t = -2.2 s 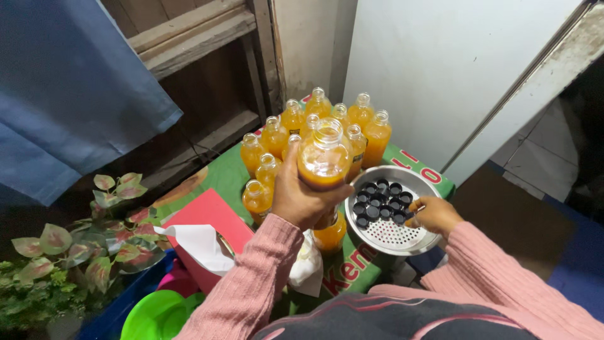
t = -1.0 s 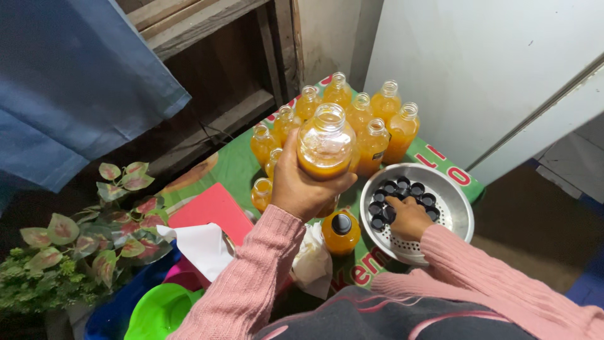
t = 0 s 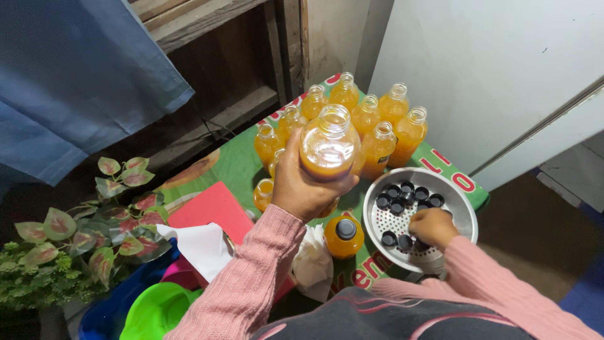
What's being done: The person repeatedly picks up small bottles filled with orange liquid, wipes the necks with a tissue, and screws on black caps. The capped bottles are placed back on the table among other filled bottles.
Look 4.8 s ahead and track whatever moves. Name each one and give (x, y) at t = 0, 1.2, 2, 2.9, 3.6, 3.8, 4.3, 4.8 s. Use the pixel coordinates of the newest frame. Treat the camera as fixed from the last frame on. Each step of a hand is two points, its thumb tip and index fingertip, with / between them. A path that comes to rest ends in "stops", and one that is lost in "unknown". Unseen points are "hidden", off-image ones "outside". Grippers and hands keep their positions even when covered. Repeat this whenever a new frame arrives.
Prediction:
bottle of orange juice: (330, 149) (370, 180) (353, 185) (351, 174) (339, 171) (350, 180) (369, 180) (359, 192)
black bottle cap: hidden (399, 146) (368, 157) (364, 145) (359, 134) (381, 122) (395, 135) (380, 153)
left hand: (358, 179)/(329, 132) (399, 222)/(369, 154) (381, 226)/(354, 163) (380, 213)/(348, 146) (363, 210)/(321, 133) (353, 228)/(315, 167) (356, 233)/(353, 217) (338, 224)/(336, 209)
right hand: (412, 226)/(411, 223) (409, 161)/(390, 118) (362, 184)/(373, 134) (361, 158)/(361, 106) (341, 147)/(348, 109) (363, 132)/(376, 100) (377, 143)/(392, 116) (366, 162)/(377, 137)

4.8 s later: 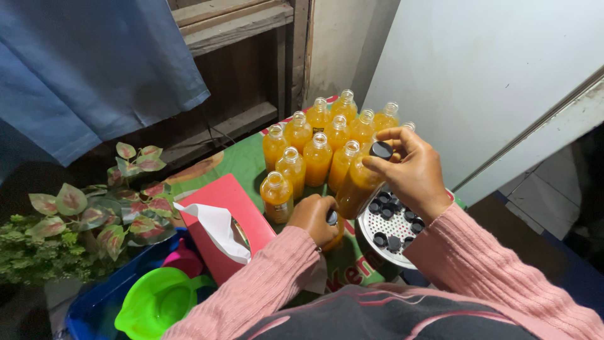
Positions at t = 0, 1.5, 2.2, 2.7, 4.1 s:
bottle of orange juice: (361, 184) (334, 208) (340, 206) stops
capped bottle of orange juice: (331, 230) (309, 218) stops
black bottle cap: (380, 150) (343, 196) stops
left hand: (336, 223)/(334, 209) (324, 202)/(307, 193) (306, 159)/(279, 118) (310, 159)/(281, 119) (285, 181)/(278, 165)
right hand: (367, 160)/(377, 139) (333, 206)/(340, 180) (329, 165)/(360, 108) (330, 163)/(361, 107) (316, 151)/(317, 139)

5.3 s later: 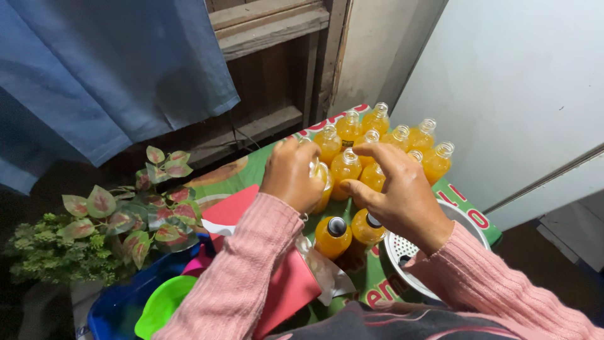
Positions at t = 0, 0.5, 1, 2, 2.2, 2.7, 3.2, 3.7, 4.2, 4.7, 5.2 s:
bottle of orange juice: (320, 186) (378, 183) (417, 189) (415, 183) (412, 182) (417, 219) (421, 235) (423, 248) (436, 241) (447, 231) (426, 224)
black bottle cap: hidden hidden hidden hidden hidden hidden hidden hidden (475, 196) (490, 203) (467, 200)
left hand: (312, 172)/(316, 155) (385, 147)/(383, 106) (433, 168)/(417, 113) (433, 220)/(404, 157) (429, 221)/(400, 159) (430, 249)/(406, 193) (433, 265)/(413, 210) (431, 279)/(412, 219) (451, 276)/(425, 214) (459, 268)/(435, 199) (438, 261)/(417, 190)
right hand: (347, 186)/(357, 151) (361, 199)/(394, 120) (396, 195)/(426, 135) (459, 174)/(448, 158) (436, 208)/(432, 204) (417, 240)/(419, 229) (399, 258)/(401, 236) (397, 251)/(399, 230) (490, 205)/(490, 191) (498, 229)/(484, 184) (477, 226)/(453, 187)

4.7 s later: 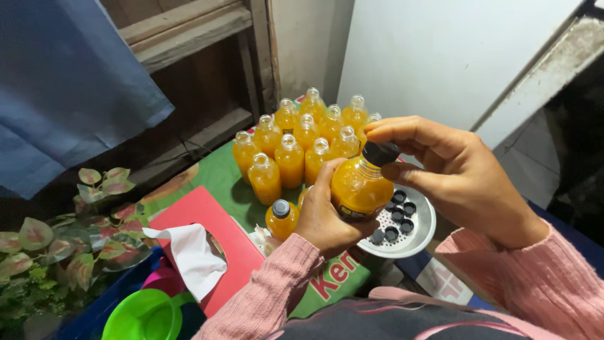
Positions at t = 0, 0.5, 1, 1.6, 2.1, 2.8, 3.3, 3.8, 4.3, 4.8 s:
bottle of orange juice: (361, 187) (343, 184) (338, 189) (333, 189) (329, 190) (327, 197) (330, 194) (331, 193) (324, 189) (321, 195)
black bottle cap: (380, 152) (359, 152) (350, 160) (345, 156) (340, 164) (336, 168) (345, 162) (339, 165) (332, 158) (326, 169)
left hand: (380, 219)/(353, 162) (361, 216)/(336, 158) (357, 219)/(330, 161) (349, 222)/(323, 164) (344, 224)/(319, 168) (341, 230)/(317, 171) (346, 227)/(321, 166) (346, 229)/(320, 166) (342, 222)/(316, 163) (338, 224)/(312, 167)
right hand: (390, 173)/(372, 137) (373, 174)/(343, 143) (349, 180)/(334, 148) (339, 181)/(336, 140) (349, 180)/(316, 155) (332, 184)/(325, 155) (342, 162)/(340, 143) (335, 185)/(327, 150) (324, 179)/(330, 143) (323, 189)/(315, 156)

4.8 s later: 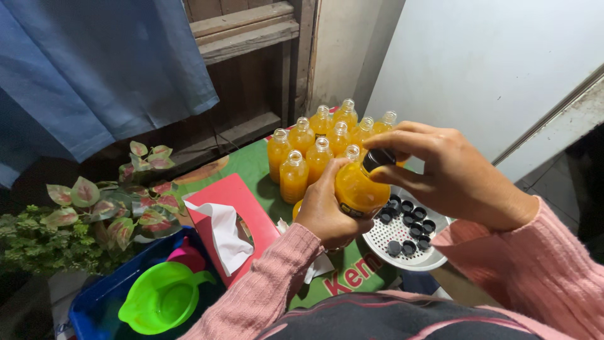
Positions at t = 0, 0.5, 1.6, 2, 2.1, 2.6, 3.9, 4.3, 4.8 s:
bottle of orange juice: (361, 188) (349, 183) (274, 192) (285, 182) (293, 177) (301, 173) (315, 169) (318, 174) (333, 180)
black bottle cap: (378, 160) (365, 153) (277, 160) (285, 147) (293, 140) (301, 134) (319, 118) (320, 127) (339, 139)
crumpled white tissue: (319, 265) (319, 265) (309, 253) (339, 177) (328, 181) (328, 172) (324, 241) (340, 235) (375, 169)
left hand: (376, 217)/(356, 162) (364, 213)/(341, 159) (298, 219)/(266, 172) (311, 207)/(279, 164) (316, 201)/(287, 157) (329, 198)/(298, 152) (340, 196)/(311, 139) (345, 199)/(317, 142) (348, 218)/(323, 145)
right hand: (373, 177)/(369, 147) (353, 168)/(356, 142) (312, 257)/(313, 250) (343, 190)/(343, 151) (336, 182)/(327, 156) (342, 161)/(320, 147) (317, 203)/(302, 215) (333, 206)/(323, 210) (373, 148)/(352, 147)

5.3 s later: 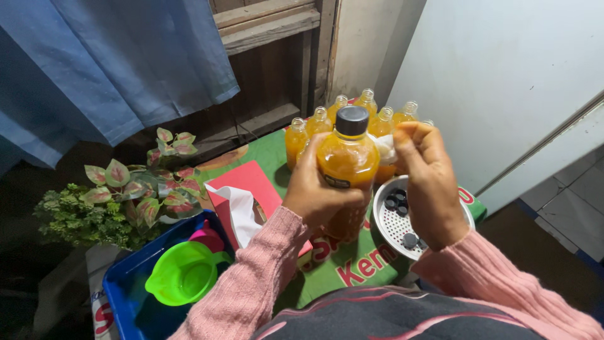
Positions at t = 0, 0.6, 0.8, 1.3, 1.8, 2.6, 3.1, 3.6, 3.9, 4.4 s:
bottle of orange juice: (347, 163) (356, 164) (365, 167) (381, 161) (368, 179) (359, 224) (357, 233) (357, 233) hidden hidden
black bottle cap: (352, 120) (366, 133) (375, 136) (413, 112) (397, 133) (368, 210) (366, 222) (362, 221) hidden hidden
crumpled white tissue: (383, 146) (340, 134) (343, 142) (340, 217) (334, 224) (312, 207) (318, 223) (330, 236) (338, 242) (341, 268)
left hand: (365, 197)/(348, 137) (370, 200)/(343, 141) (370, 203)/(335, 131) (331, 180)/(344, 186) (323, 194)/(326, 199) (295, 197)/(294, 195) (303, 204)/(303, 199) (313, 223)/(317, 212) (327, 221)/(332, 211) (322, 257)/(324, 240)
right hand: (400, 140)/(390, 132) (343, 179)/(356, 139) (352, 178)/(362, 144) (378, 149)/(392, 125) (366, 170)/(378, 138) (349, 231)/(368, 200) (348, 241)/(366, 215) (358, 232)/(366, 196) (348, 230)/(345, 193) (354, 261)/(352, 245)

